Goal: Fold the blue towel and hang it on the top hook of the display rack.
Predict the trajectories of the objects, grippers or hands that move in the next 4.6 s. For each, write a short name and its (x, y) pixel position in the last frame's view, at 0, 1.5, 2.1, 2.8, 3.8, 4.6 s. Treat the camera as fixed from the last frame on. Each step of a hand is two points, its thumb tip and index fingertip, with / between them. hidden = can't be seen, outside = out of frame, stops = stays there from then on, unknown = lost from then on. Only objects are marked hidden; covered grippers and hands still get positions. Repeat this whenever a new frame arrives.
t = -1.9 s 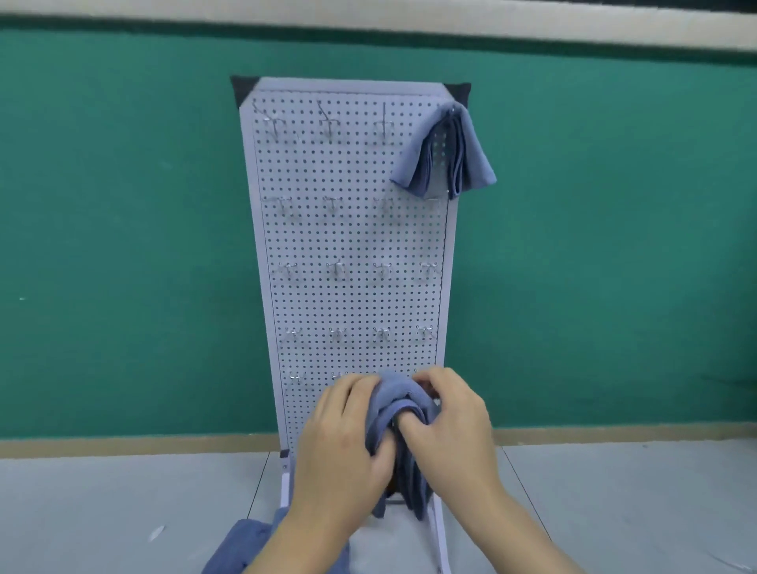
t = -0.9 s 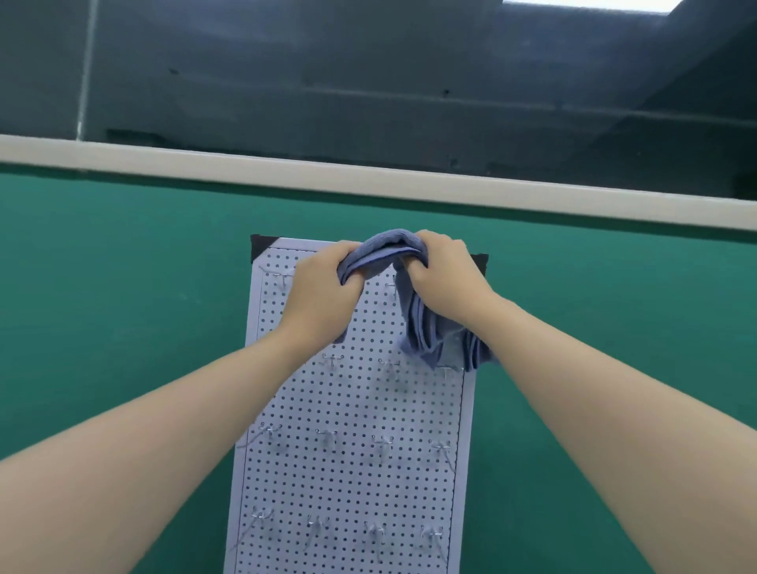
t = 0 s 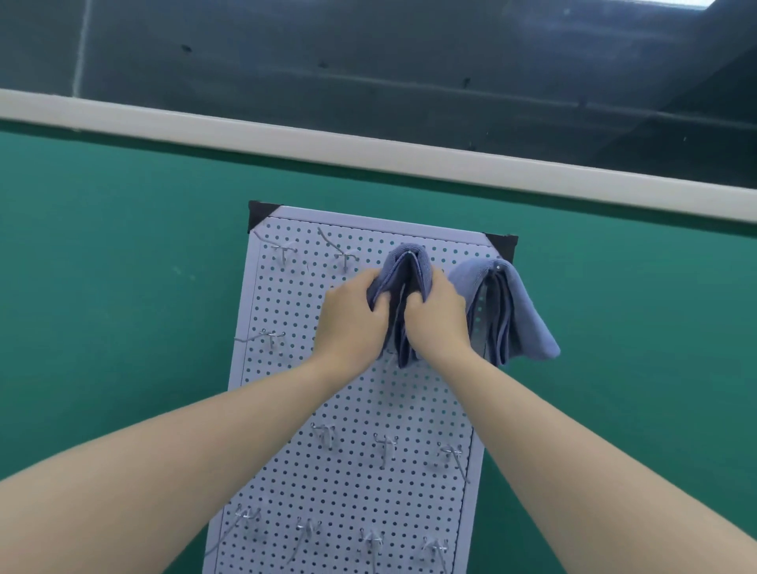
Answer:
blue towel: (401, 290) hidden hidden (393, 336) stops
left hand: (380, 291)/(389, 300) outside outside outside outside outside
right hand: (425, 292)/(411, 284) outside outside outside outside outside

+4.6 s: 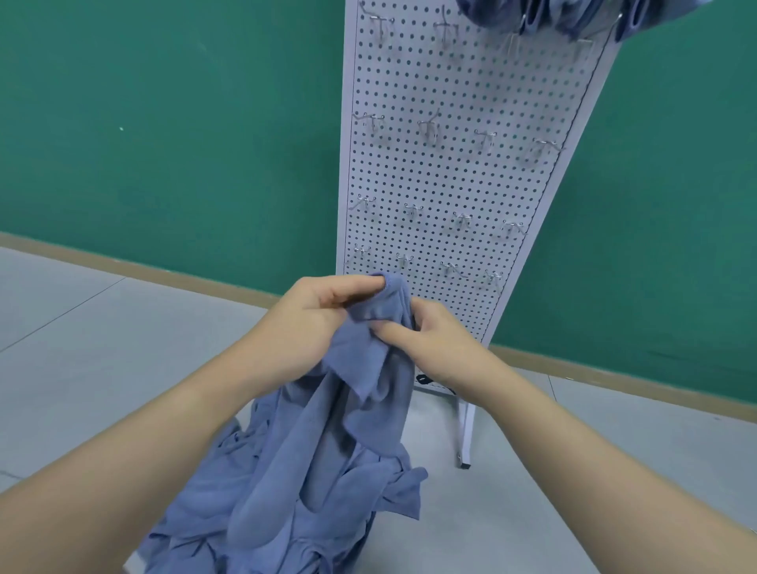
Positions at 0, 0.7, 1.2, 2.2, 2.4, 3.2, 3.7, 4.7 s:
blue towel: (355, 391) (381, 370) (388, 323) (408, 335) (396, 351) (384, 372) (394, 390) (411, 360)
left hand: (335, 317)/(385, 290) (392, 296)/(387, 296) (379, 278)/(370, 274) (383, 296)/(395, 295) (379, 290)/(400, 295) (358, 283)/(358, 298) (411, 313)/(419, 313) (367, 284)/(363, 306)
right hand: (367, 323)/(370, 324) (400, 328)/(397, 329) (463, 291)/(448, 307) (463, 277)/(460, 282) (404, 318)/(402, 309) (450, 306)/(448, 316) (413, 316)/(405, 314) (507, 265)/(486, 292)

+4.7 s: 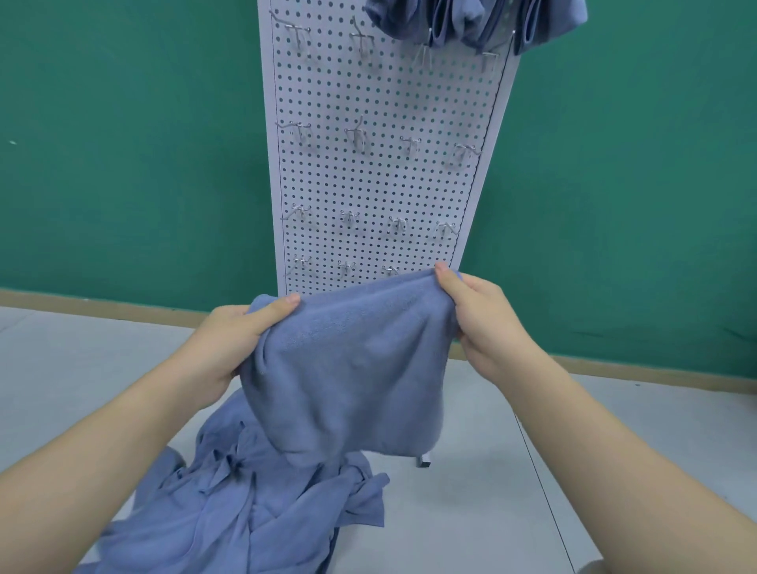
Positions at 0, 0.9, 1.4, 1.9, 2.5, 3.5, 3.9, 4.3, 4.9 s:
blue towel: (352, 367) (372, 362) (344, 381) (348, 357) (361, 378) (364, 370) (368, 355) (377, 360) (342, 343)
left hand: (300, 295)/(299, 318) (288, 326)/(292, 327) (258, 278)/(263, 293) (260, 307)/(261, 307) (261, 311)/(238, 327) (241, 309)/(259, 305) (249, 315)/(256, 298) (252, 321)/(259, 332) (231, 265)/(236, 276)
right hand: (436, 264)/(420, 292) (449, 281)/(431, 283) (445, 273)/(433, 313) (446, 295)/(426, 300) (450, 276)/(456, 313) (450, 284)/(438, 290) (455, 283)/(444, 283) (464, 277)/(457, 276) (457, 286)/(447, 283)

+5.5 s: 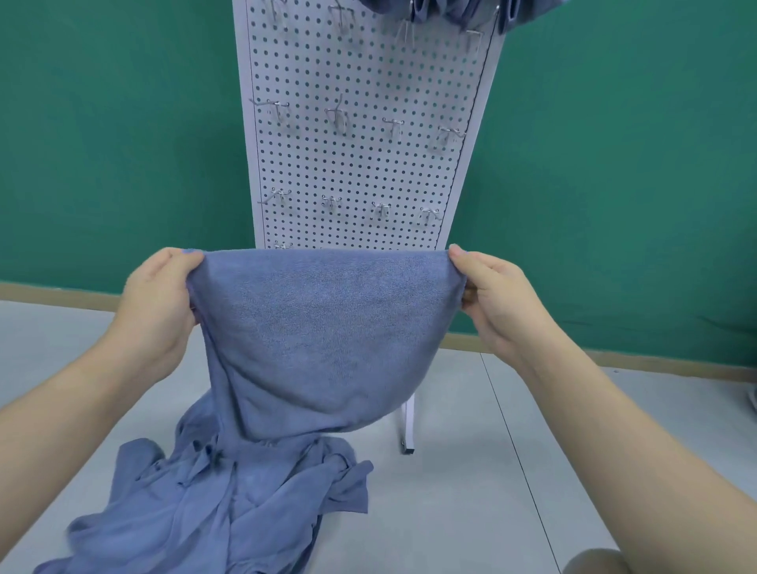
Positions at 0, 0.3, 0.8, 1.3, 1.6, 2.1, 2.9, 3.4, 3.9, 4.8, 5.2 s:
blue towel: (319, 335) (312, 332) (300, 389) (315, 425) (300, 412) (314, 390) (290, 411) (306, 362) (354, 361) (309, 339) (316, 369)
left hand: (201, 257)/(200, 266) (186, 251)/(193, 259) (217, 291)/(223, 313) (274, 363)/(261, 373) (315, 317)/(307, 332) (313, 313)/(327, 314) (312, 318)/(287, 338) (305, 303)/(279, 312) (317, 318)/(298, 334) (338, 295)/(328, 264) (307, 291)/(307, 288)
right hand: (448, 248)/(435, 277) (421, 273)/(435, 286) (415, 320)/(417, 328) (368, 385)/(367, 379) (328, 328)/(330, 330) (331, 309)/(327, 319) (323, 297)/(307, 304) (326, 284)/(317, 301) (344, 249)/(350, 287) (355, 214)/(356, 263) (314, 298)/(315, 290)

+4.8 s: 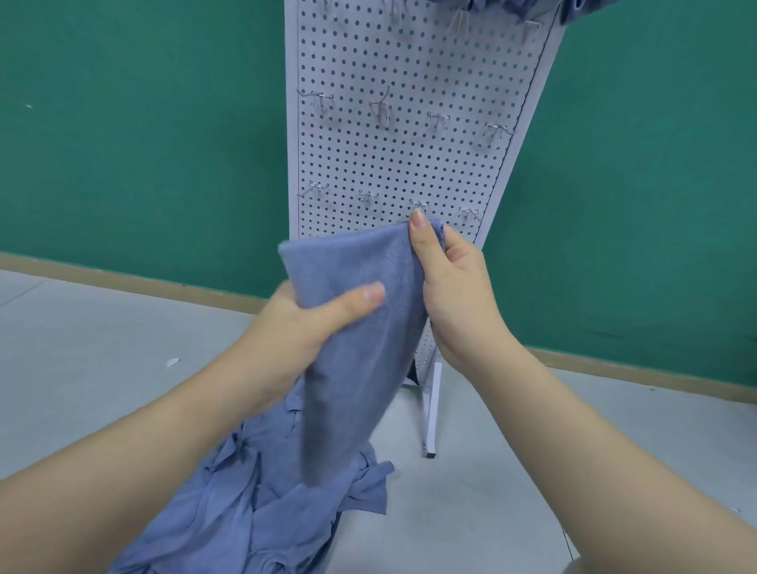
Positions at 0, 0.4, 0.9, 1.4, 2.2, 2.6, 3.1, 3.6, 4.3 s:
blue towel: (352, 337) (356, 368) (358, 352) (358, 357) (367, 343) (379, 324) (383, 323) (393, 296) (382, 316)
left hand: (387, 294)/(374, 261) (350, 287)/(349, 284) (347, 288)/(349, 283) (355, 312)/(350, 306) (350, 323)/(355, 312) (367, 323)/(390, 259) (372, 332)/(382, 306) (391, 294)/(356, 245) (410, 318)/(411, 305)
right hand: (408, 210)/(401, 261) (359, 295)/(358, 287) (365, 300)/(367, 322) (381, 301)/(374, 316) (370, 288)/(357, 314) (384, 265)/(364, 291) (358, 265)/(363, 268) (426, 226)/(418, 227) (394, 220)/(387, 218)

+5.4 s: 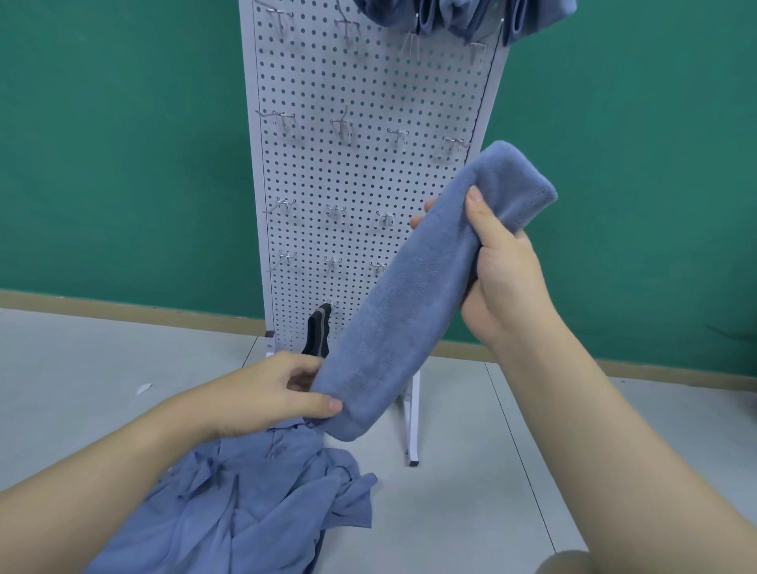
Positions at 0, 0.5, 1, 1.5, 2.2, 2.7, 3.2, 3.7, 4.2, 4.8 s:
blue towel: (420, 290) (372, 306) (367, 300) (393, 298) (349, 353) (299, 372) (310, 359) (288, 313) (305, 287) (313, 115)
left hand: (344, 411)/(347, 397) (384, 360)/(368, 322) (349, 344)/(335, 357) (342, 363)/(332, 363) (356, 324)/(354, 325) (317, 310)/(312, 315) (327, 299)/(323, 286) (302, 327)/(306, 270) (267, 319)/(287, 265) (289, 157)/(311, 89)
right hand: (464, 195)/(448, 202) (397, 209)/(387, 220) (394, 221)/(389, 217) (417, 231)/(416, 243) (389, 278)/(384, 290) (354, 369)/(334, 276) (361, 337)/(333, 267) (321, 304)/(303, 300) (329, 292)/(308, 248) (333, 116)/(313, 60)

